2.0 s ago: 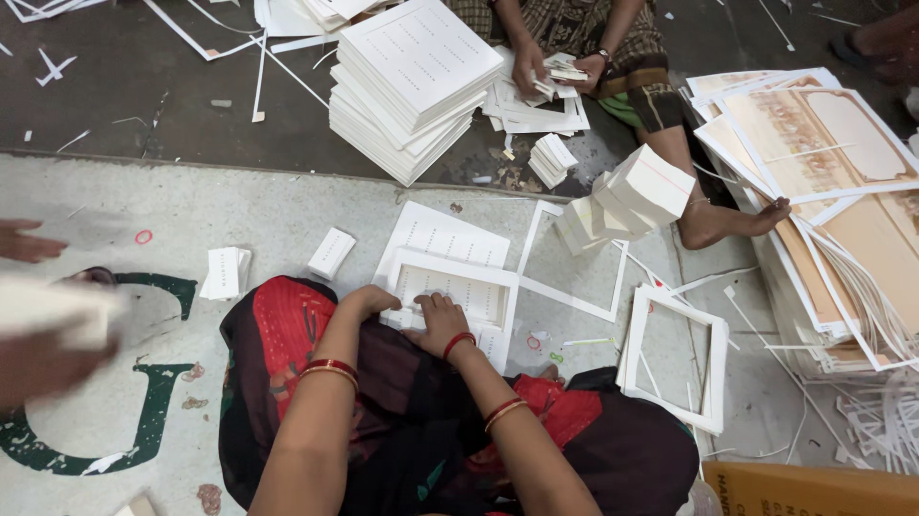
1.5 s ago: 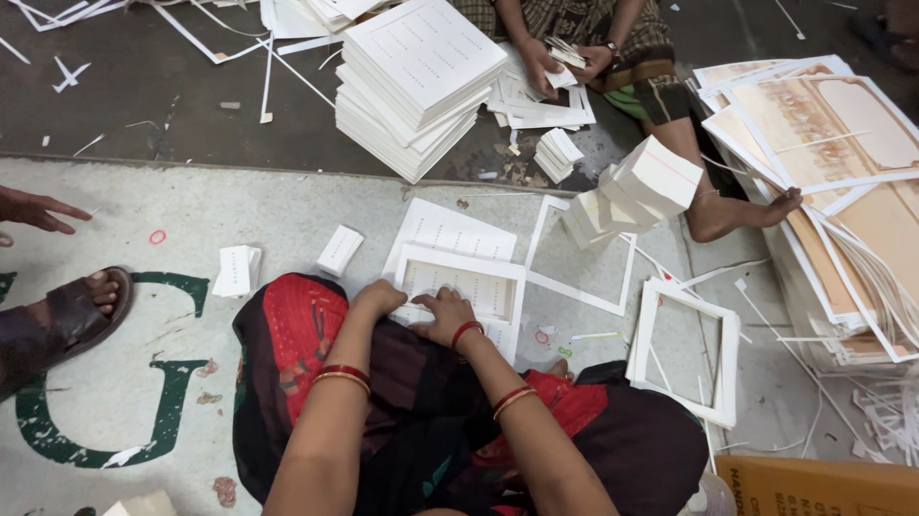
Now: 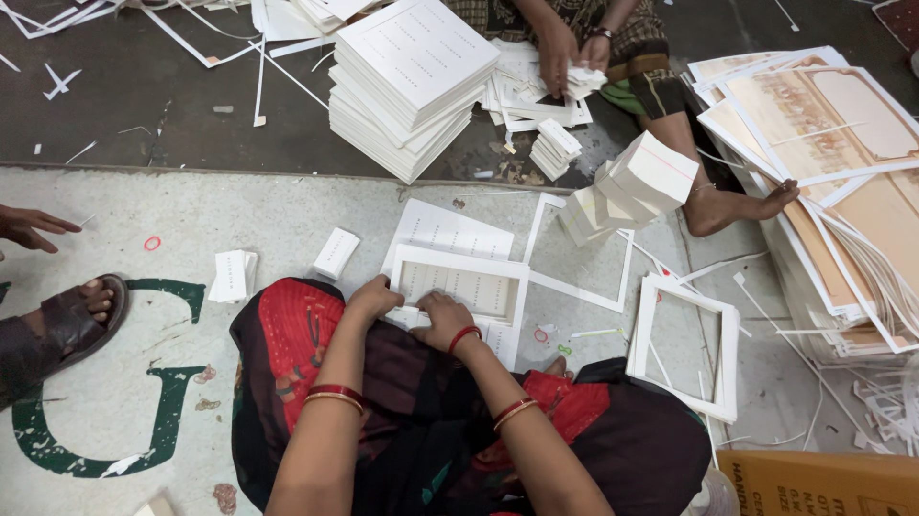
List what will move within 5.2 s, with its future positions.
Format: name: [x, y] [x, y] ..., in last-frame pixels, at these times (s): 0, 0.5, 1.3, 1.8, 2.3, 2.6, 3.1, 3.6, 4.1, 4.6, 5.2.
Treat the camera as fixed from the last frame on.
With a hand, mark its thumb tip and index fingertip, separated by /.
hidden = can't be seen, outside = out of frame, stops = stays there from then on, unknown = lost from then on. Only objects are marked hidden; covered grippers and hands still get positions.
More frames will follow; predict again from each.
small bundle of white cards: hidden hidden hidden hidden [449, 300] [438, 305] [436, 303] [514, 296] [509, 306] [511, 309] [510, 315]
left hand: [403, 300]/[392, 286] [414, 278]/[403, 267] [426, 257]/[423, 268] [423, 252]/[422, 269] [427, 259]/[429, 269] [426, 265]/[429, 276] [429, 267]/[428, 277] [418, 245]/[426, 267] [411, 244]/[411, 257] [460, 296]/[445, 283] [471, 291]/[457, 269]
right hand: [414, 333]/[420, 309] [416, 336]/[420, 313] [434, 303]/[445, 275] [415, 293]/[426, 287] [453, 291]/[460, 277] [439, 294]/[453, 278] [433, 294]/[445, 284] [510, 289]/[520, 274] [501, 295]/[499, 282] [505, 299]/[503, 289] [507, 308]/[508, 296]

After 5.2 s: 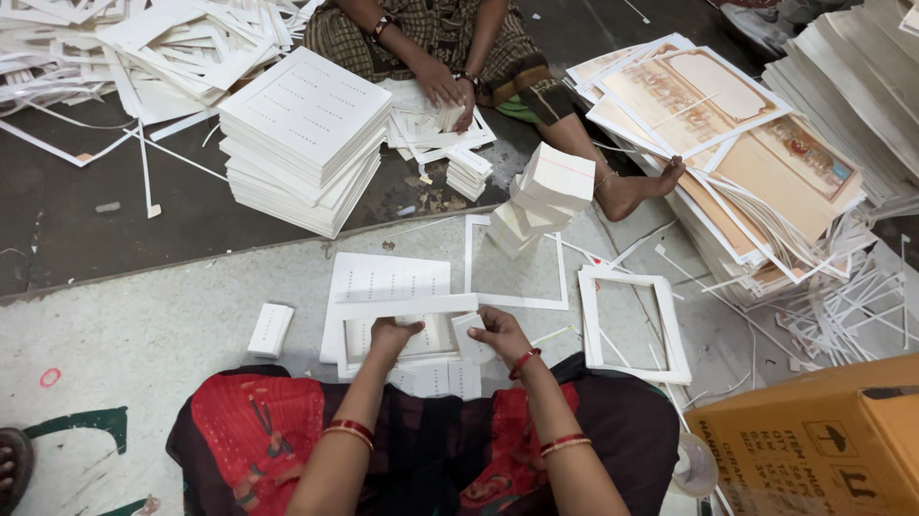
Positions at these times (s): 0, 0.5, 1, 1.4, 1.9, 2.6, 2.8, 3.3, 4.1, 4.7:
small bundle of white cards: [471, 337] [475, 339] [474, 340] [473, 335] [474, 329] [478, 419] [468, 426] [481, 401] [398, 451] [427, 391]
fanned bunch of white printed cards: [428, 335] [429, 339] [435, 334] [430, 333] [379, 324] [371, 390] [382, 395] [366, 424] [359, 395] [348, 393]
left hand: [428, 324]/[409, 305] [439, 333]/[421, 311] [446, 328]/[432, 310] [427, 343]/[434, 328] [369, 322]/[365, 312] [354, 380]/[360, 366] [340, 381]/[344, 371] [346, 369]/[355, 360] [324, 363]/[333, 355] [342, 361]/[348, 359]
right hand: [467, 331]/[464, 318] [471, 335]/[469, 326] [470, 333]/[470, 325] [469, 326]/[466, 317] [474, 319]/[473, 307] [486, 393]/[468, 393] [475, 397]/[461, 405] [476, 382]/[448, 368] [409, 454]/[403, 440] [431, 391]/[436, 372]

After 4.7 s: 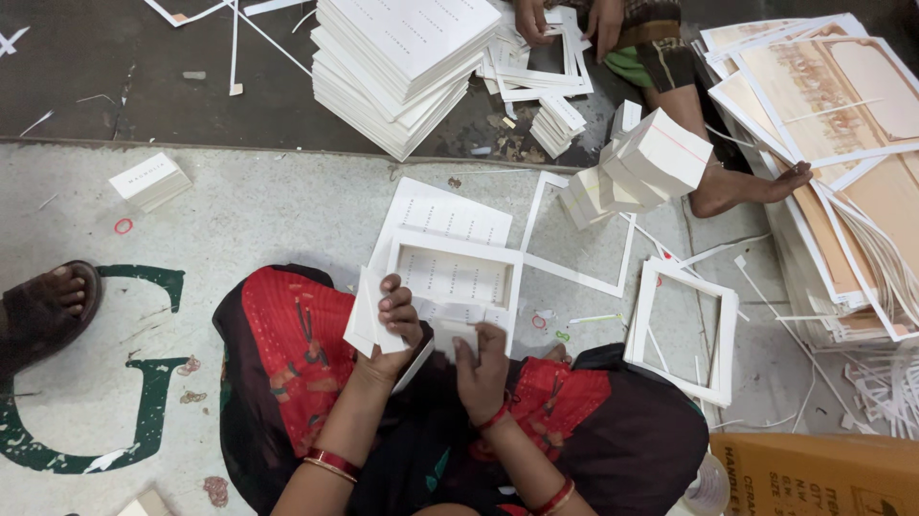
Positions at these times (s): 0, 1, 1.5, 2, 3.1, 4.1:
small bundle of white cards: [451, 341] [409, 326] [407, 323] [477, 301] [478, 350] [439, 323]
fanned bunch of white printed cards: [376, 321] [372, 282] [384, 282] [424, 295] [442, 346] [420, 321]
left hand: [378, 289]/[384, 289] [359, 269]/[358, 257] [377, 272]/[374, 262] [420, 296]/[411, 286] [441, 327]/[452, 323] [419, 311]/[428, 290]
right hand: [454, 342]/[464, 325] [408, 338]/[407, 304] [411, 335]/[402, 310] [475, 293]/[484, 276] [469, 344]/[477, 323] [436, 329]/[443, 298]

